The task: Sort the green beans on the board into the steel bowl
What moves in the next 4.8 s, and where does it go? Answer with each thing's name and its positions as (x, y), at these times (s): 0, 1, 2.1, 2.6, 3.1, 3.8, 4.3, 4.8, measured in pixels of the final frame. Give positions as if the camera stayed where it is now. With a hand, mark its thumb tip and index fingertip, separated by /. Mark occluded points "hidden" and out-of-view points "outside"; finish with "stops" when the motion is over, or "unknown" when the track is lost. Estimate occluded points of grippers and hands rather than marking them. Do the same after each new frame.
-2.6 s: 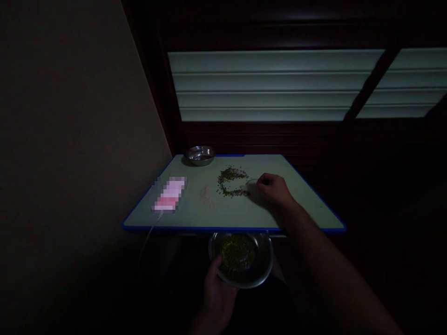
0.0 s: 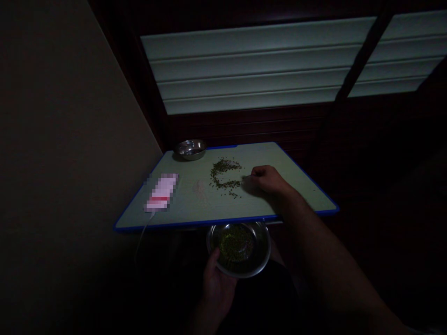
clear plastic spoon: (247, 180) (244, 186) (245, 185) (243, 185) (242, 186) (243, 185) (243, 187) (241, 189)
right hand: (251, 180)/(253, 182) (249, 190)/(251, 190) (249, 187)/(252, 188) (248, 187)/(251, 187) (247, 188)/(250, 188) (248, 187)/(251, 188) (247, 189)/(251, 190) (246, 190)/(249, 191)

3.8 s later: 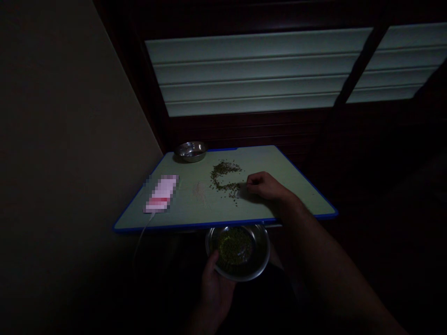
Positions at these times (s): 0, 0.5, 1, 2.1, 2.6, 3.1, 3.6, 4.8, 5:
clear plastic spoon: (242, 188) (243, 190) (241, 191) (234, 193) (234, 195) (232, 198) (230, 209) (239, 193) (234, 197)
right hand: (248, 190)/(251, 190) (247, 192)/(251, 192) (245, 193)/(249, 194) (239, 195)/(242, 195) (239, 196)/(241, 196) (238, 199)/(237, 198) (238, 212)/(239, 212) (242, 195)/(244, 197) (240, 199)/(241, 201)

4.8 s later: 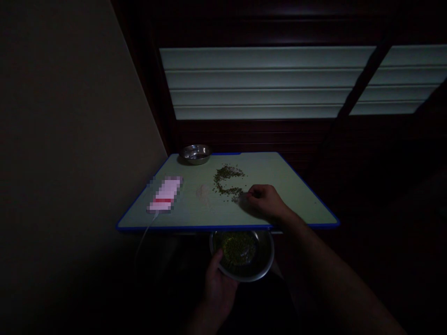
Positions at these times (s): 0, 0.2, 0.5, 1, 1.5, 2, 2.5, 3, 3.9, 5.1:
clear plastic spoon: (243, 197) (238, 201) (247, 195) (234, 192) (223, 182) (214, 172) (241, 188) (243, 191) (240, 196) (240, 193)
right hand: (245, 199)/(247, 202) (244, 203)/(245, 205) (252, 195)/(251, 198) (241, 193)/(237, 191) (189, 185)/(178, 183) (219, 173)/(217, 172) (245, 189)/(248, 191) (247, 193)/(249, 194) (245, 196)/(246, 197) (244, 195)/(246, 195)

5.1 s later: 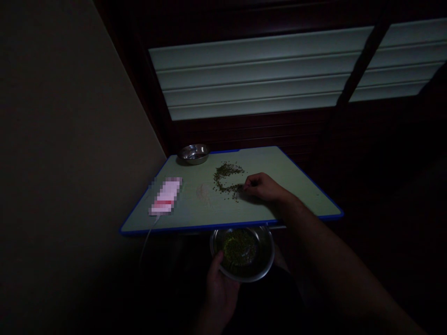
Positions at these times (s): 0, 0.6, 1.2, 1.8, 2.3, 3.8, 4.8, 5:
clear plastic spoon: (240, 190) (237, 198) (241, 194) (234, 198) (231, 197) (229, 207) (233, 205) (243, 192)
right hand: (244, 191)/(246, 192) (242, 198)/(242, 197) (246, 197)/(247, 197) (239, 198)/(240, 197) (235, 201)/(237, 200) (238, 206)/(235, 208) (242, 206)/(244, 208) (246, 190)/(249, 195)

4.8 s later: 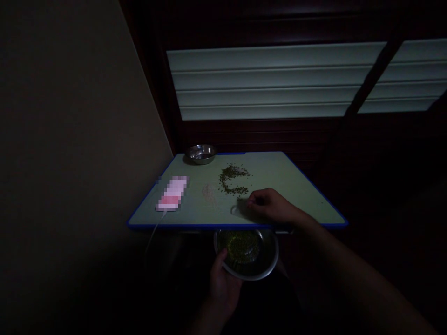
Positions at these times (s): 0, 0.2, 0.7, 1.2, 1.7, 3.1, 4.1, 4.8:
clear plastic spoon: (239, 207) (248, 194) (243, 198) (241, 206) (242, 207) (239, 202) (237, 202) (241, 202)
right hand: (247, 207)/(249, 210) (252, 193)/(254, 197) (247, 198)/(249, 202) (248, 208)/(251, 210) (248, 208)/(252, 211) (244, 202)/(247, 206) (241, 203)/(244, 206) (247, 205)/(249, 207)

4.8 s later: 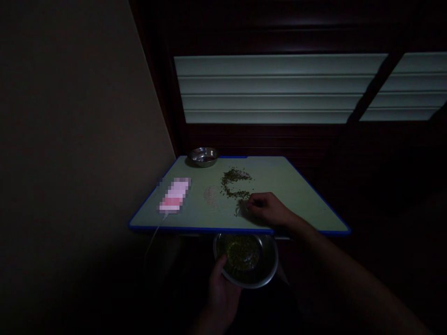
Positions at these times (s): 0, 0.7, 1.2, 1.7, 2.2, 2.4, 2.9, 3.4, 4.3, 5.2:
clear plastic spoon: (243, 207) (238, 206) (238, 211) (238, 208) (236, 209) (237, 211) (235, 219) (252, 200) (243, 204) (214, 209)
right hand: (249, 210)/(250, 212) (243, 208)/(245, 210) (244, 211)/(244, 212) (246, 208)/(247, 210) (242, 208)/(244, 210) (244, 210)/(245, 212) (243, 219)/(245, 221) (256, 199)/(259, 204) (246, 209)/(244, 204) (219, 200)/(217, 202)

